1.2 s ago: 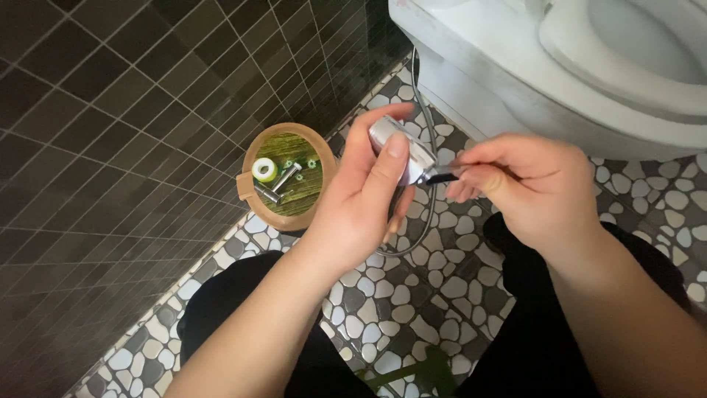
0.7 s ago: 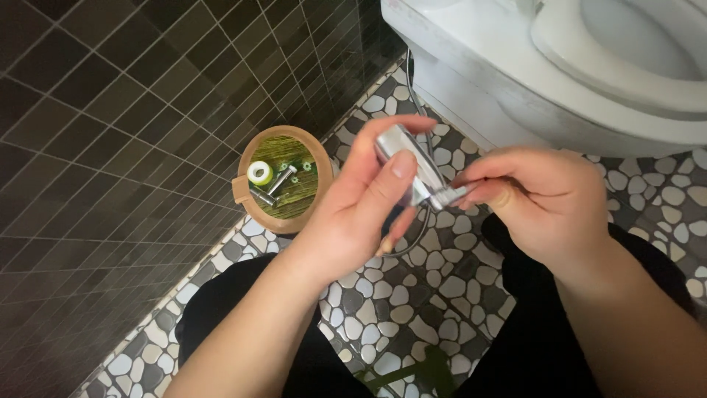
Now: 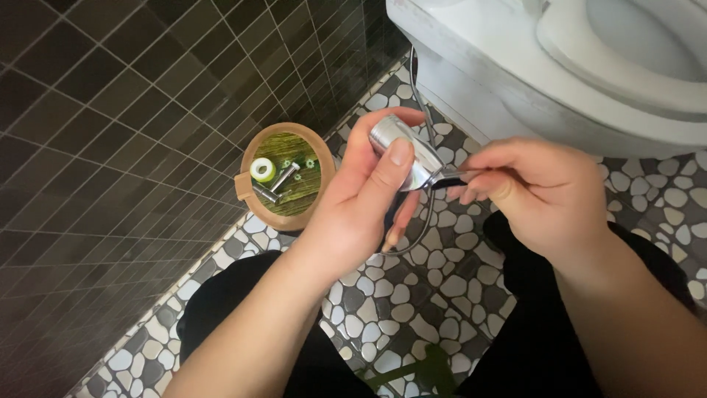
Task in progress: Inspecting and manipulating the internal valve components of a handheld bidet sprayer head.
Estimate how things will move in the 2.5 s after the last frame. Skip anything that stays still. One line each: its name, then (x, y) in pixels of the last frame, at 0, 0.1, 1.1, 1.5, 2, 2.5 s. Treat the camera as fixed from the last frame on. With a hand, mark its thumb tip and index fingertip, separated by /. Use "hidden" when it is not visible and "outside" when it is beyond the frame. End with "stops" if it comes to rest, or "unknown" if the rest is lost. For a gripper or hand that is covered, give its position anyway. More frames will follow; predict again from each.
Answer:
chrome bidet sprayer head: (411, 159) (411, 160) (413, 202) (413, 225) (417, 222) (416, 204)
left hand: (398, 148)/(418, 116) (392, 144)/(417, 117) (411, 186)/(430, 146) (394, 186)/(434, 183) (391, 177)/(462, 180) (404, 152)/(439, 142)
right hand: (475, 182)/(474, 169) (477, 178)/(475, 167) (468, 252)/(457, 238) (443, 286)/(451, 268) (440, 290)/(440, 281) (463, 215)/(455, 164)

